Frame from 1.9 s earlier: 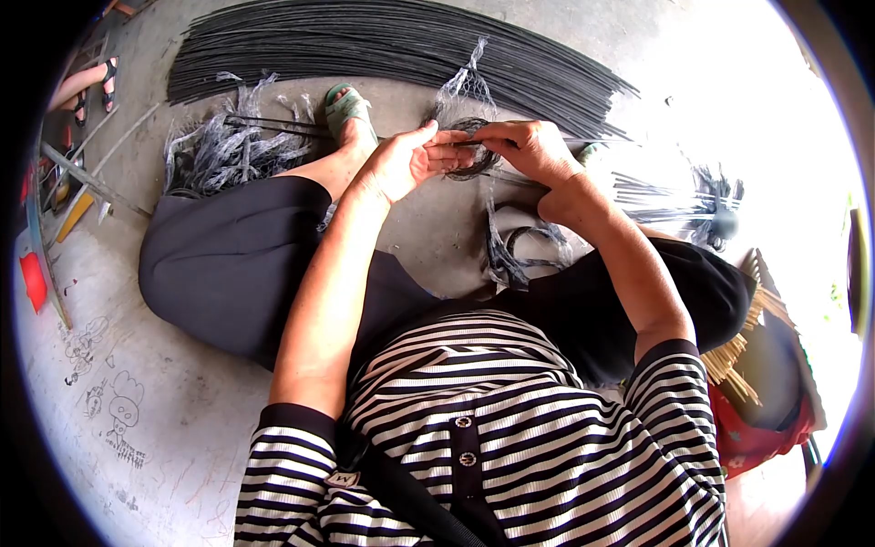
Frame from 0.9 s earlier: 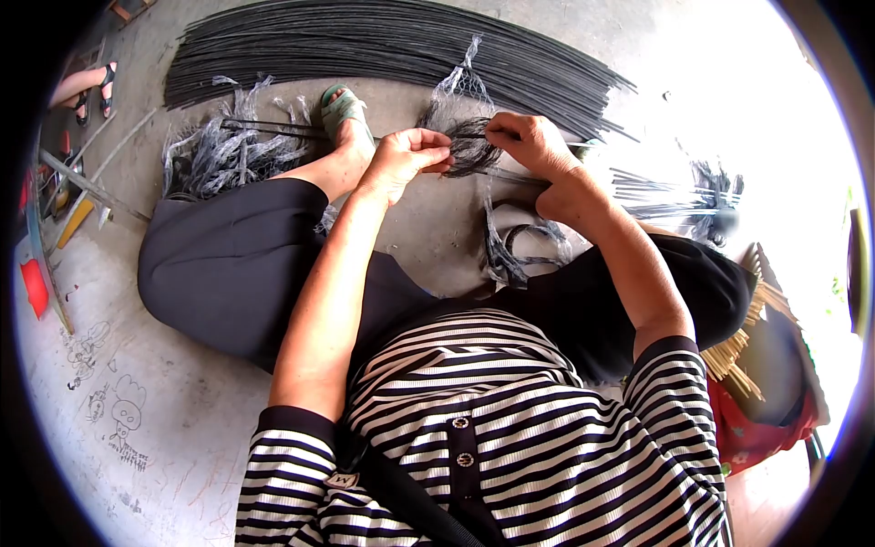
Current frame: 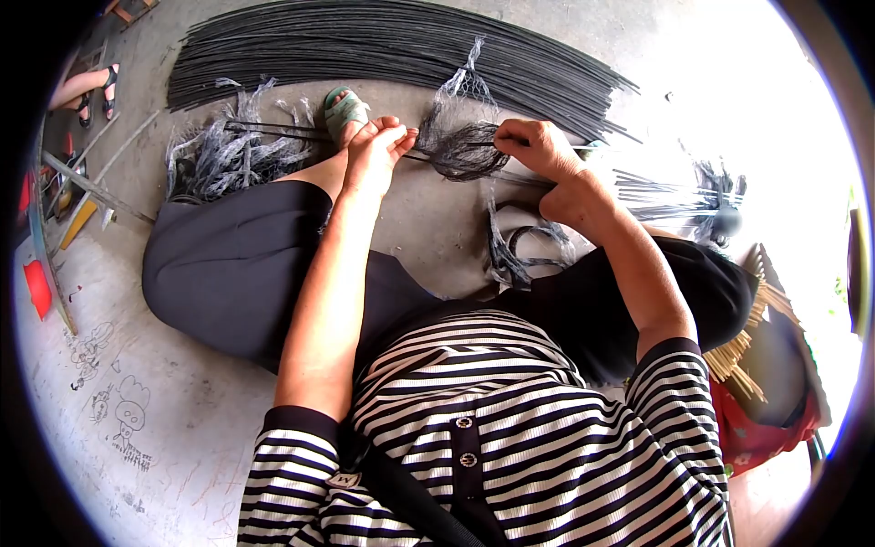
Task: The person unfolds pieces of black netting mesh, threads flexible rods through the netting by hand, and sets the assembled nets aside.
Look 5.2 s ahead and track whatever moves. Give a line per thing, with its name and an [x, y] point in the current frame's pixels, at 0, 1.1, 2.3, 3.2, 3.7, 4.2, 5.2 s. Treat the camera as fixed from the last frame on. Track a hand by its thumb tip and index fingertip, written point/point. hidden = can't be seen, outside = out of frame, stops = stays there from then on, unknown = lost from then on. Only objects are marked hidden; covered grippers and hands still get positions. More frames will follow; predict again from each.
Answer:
left hand: [402, 126]/[394, 123] [430, 123]/[447, 127] [413, 111]/[444, 130] [435, 121]/[468, 129] [437, 118]/[471, 120] [439, 119]/[472, 127] [453, 102]/[491, 123]
right hand: [499, 146]/[499, 140] [494, 142]/[490, 134] [499, 146]/[496, 139] [498, 136]/[492, 121] [496, 147]/[484, 108] [497, 145]/[483, 101] [503, 142]/[492, 106]

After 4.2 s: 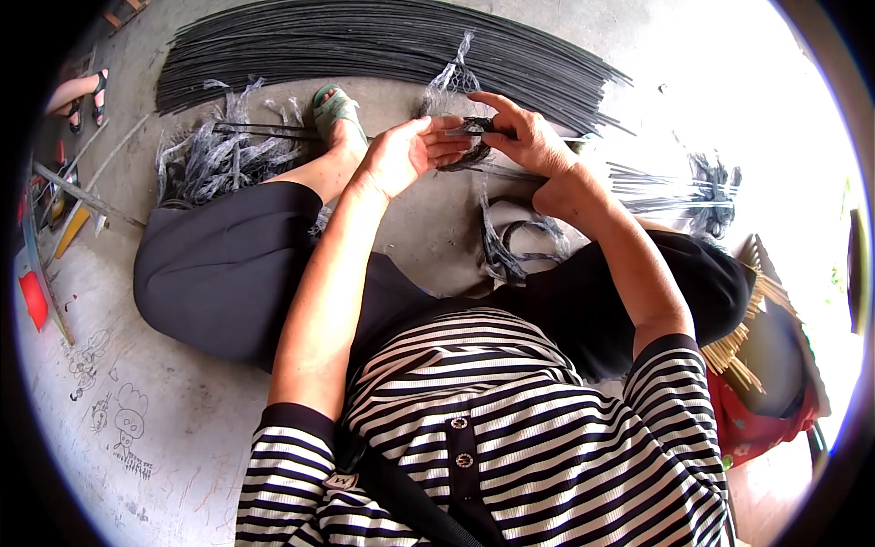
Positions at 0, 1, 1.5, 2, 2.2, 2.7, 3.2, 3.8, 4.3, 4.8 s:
black mesh net with grey ends: [468, 144] [472, 139] [469, 139] [469, 141] [471, 141] [462, 144] [464, 144] [459, 142] [453, 140] [449, 141]
thin flexible black rod: [571, 139] [571, 138] [570, 137] [568, 135] [577, 132] [562, 138] [564, 135] [565, 142] [545, 144] [493, 134]
left hand: [428, 115]/[462, 122] [443, 97]/[482, 118] [435, 97]/[478, 118] [436, 101]/[477, 122] [435, 101]/[475, 118] [436, 111]/[472, 127] [441, 109]/[473, 125] [445, 114]/[473, 127] [453, 142]/[466, 135] [348, 110]/[377, 113]
right hand: [488, 140]/[474, 96] [495, 137]/[483, 101] [492, 133]/[480, 98] [483, 143]/[466, 130] [492, 137]/[479, 125] [477, 146]/[472, 139] [478, 139]/[474, 132] [479, 145]/[472, 137] [463, 134]/[456, 121] [511, 145]/[513, 127]

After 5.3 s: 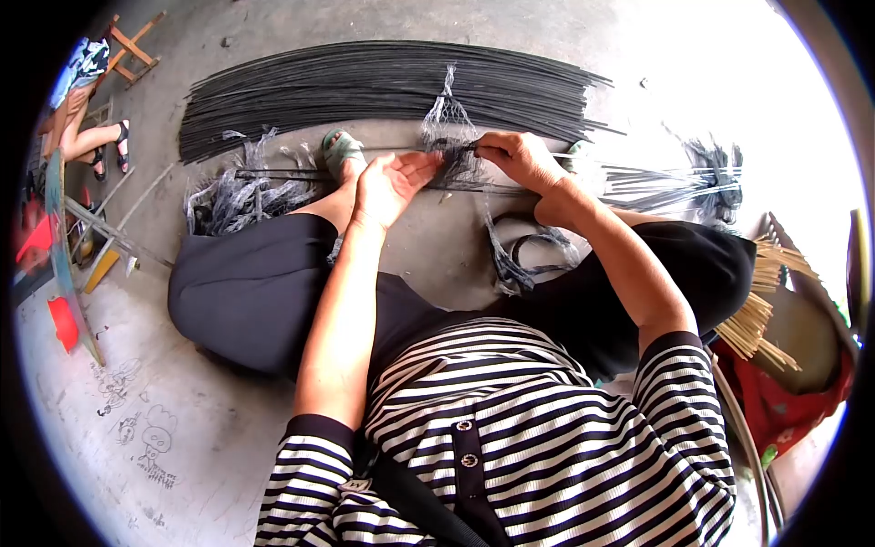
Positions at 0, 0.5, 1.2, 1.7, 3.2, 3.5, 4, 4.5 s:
black mesh net with grey ends: [454, 159] [448, 158] [436, 161] [438, 172] [761, 131] [780, 158] [743, 178] [739, 172]
thin flexible black rod: [472, 148] [450, 174] [420, 157] [483, 177] [663, 146] [701, 173] [695, 186] [697, 180]
small bunch of black rods: [479, 189] [479, 189] [479, 189] [478, 184] [657, 149] [691, 179] stops
left hand: [394, 147]/[427, 153] [412, 122]/[472, 134] [346, 139]/[367, 131] [155, 249]/[163, 235] [220, 154]/[224, 150] [256, 135]/[255, 134] [268, 158]/[264, 155] [279, 155]/[273, 150]
right hand: [479, 153]/[478, 148] [474, 175]/[470, 172] [461, 158]/[459, 154] [500, 178]/[499, 172] [696, 119]/[682, 134] [733, 151]/[723, 164] [712, 188]/[708, 189] [716, 178]/[710, 177]

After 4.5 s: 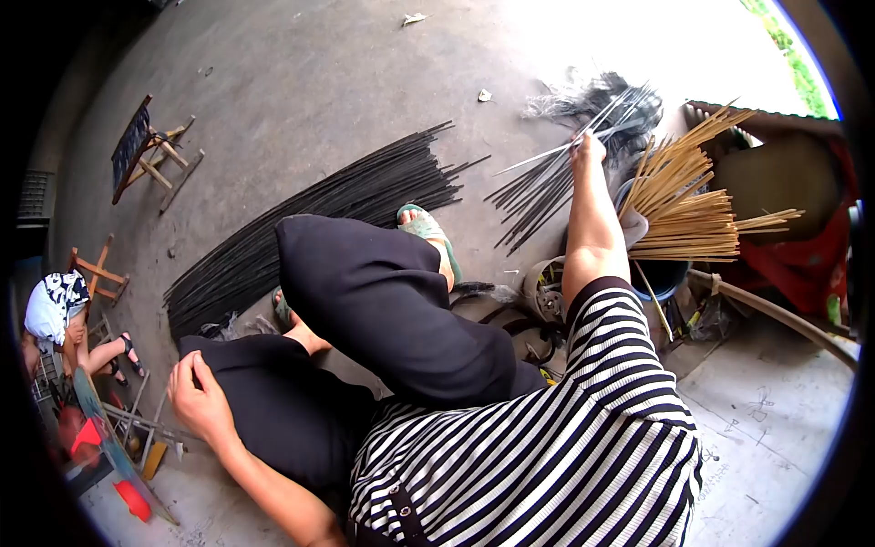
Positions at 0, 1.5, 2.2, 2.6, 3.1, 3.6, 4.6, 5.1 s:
long folded black netting strip with grey ends: hidden [531, 327] [545, 298] [510, 347] [201, 314] [320, 329] [349, 225] [223, 321]
bunch of folded black netting strips: [498, 306] [494, 307] [501, 305] [483, 293] [495, 320] [506, 300] [592, 322] hidden
left hand: [195, 357]/[194, 354] [181, 402]/[176, 380] [220, 363]/[207, 343] [417, 303]/[435, 289] [88, 286]/[101, 269] [208, 340]/[295, 253] [144, 374]/[137, 370] [247, 404]/[246, 405]
right hand: [586, 126]/[581, 130] [519, 337]/[521, 325] [550, 283]/[546, 278] [467, 374]/[466, 360] [526, 335]/[526, 338] [526, 333]/[529, 330] [505, 250]/[464, 269] [143, 249]/[145, 244]

